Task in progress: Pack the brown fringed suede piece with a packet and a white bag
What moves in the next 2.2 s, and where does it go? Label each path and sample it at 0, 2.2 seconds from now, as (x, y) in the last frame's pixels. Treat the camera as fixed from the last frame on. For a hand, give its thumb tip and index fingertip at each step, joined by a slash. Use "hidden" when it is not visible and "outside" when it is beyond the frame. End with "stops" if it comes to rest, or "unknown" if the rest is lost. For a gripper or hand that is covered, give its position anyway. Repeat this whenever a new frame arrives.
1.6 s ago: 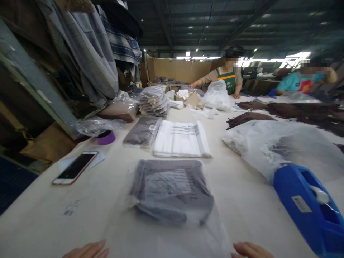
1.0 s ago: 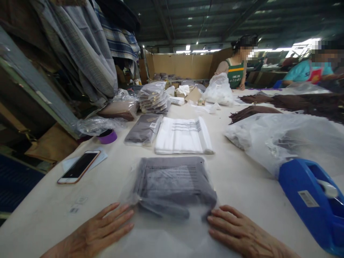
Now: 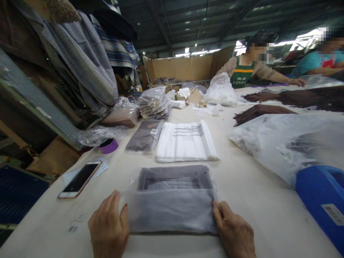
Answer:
left hand: (132, 204)/(129, 192) (173, 204)/(180, 191)
right hand: (215, 206)/(220, 214) (281, 249)/(279, 255)

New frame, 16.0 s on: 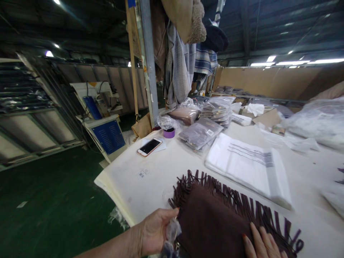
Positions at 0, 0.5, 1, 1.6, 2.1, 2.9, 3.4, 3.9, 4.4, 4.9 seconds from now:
brown fringed suede piece: (218, 226) (217, 220) (235, 231) (232, 239) (229, 235) (225, 230) (227, 231) (228, 231) (228, 231) (236, 215)
brown cardboard hang tag: hidden (172, 182) (219, 244) (217, 242) (165, 197) (154, 203) (154, 203) (154, 203) hidden hidden
left hand: (180, 209)/(188, 221) (187, 188)/(194, 190) (217, 256)/(228, 227) (214, 252)/(216, 242) (162, 197)/(163, 199) (191, 194)/(195, 189) (202, 194)/(209, 196) (198, 192)/(202, 184) (184, 181)/(181, 185) (210, 178)/(212, 190)

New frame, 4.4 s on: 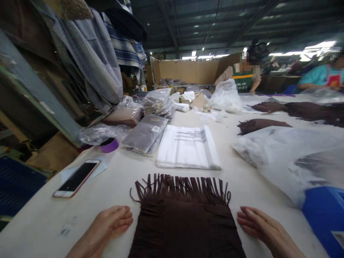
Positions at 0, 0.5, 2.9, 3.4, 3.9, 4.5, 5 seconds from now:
brown fringed suede piece: (184, 226) (187, 205) (190, 209) stops
small clear plastic packet: hidden hidden hidden hidden hidden (320, 257) outside
left hand: (129, 205)/(130, 208) (156, 184)/(162, 194) unknown
right hand: (246, 208)/(237, 209) (216, 189)/(210, 197) (299, 160)/(302, 160) (302, 146)/(300, 148) outside outside (233, 248)/(226, 249)

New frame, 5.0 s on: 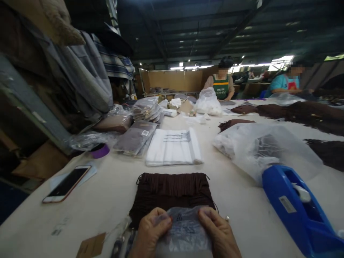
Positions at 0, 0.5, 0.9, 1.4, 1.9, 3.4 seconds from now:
small clear plastic packet: (184, 229) (171, 193) (173, 193) (166, 190) (165, 191) hidden
left hand: (172, 215)/(165, 221) (156, 185)/(157, 182) (178, 203)/(175, 183) (96, 250)/(112, 228) outside/(114, 243) (166, 161)/(170, 155)
right hand: (200, 211)/(198, 217) (183, 186)/(186, 188) (186, 187)/(187, 176) (167, 204)/(168, 184) (166, 202)/(169, 182) (182, 159)/(181, 162)

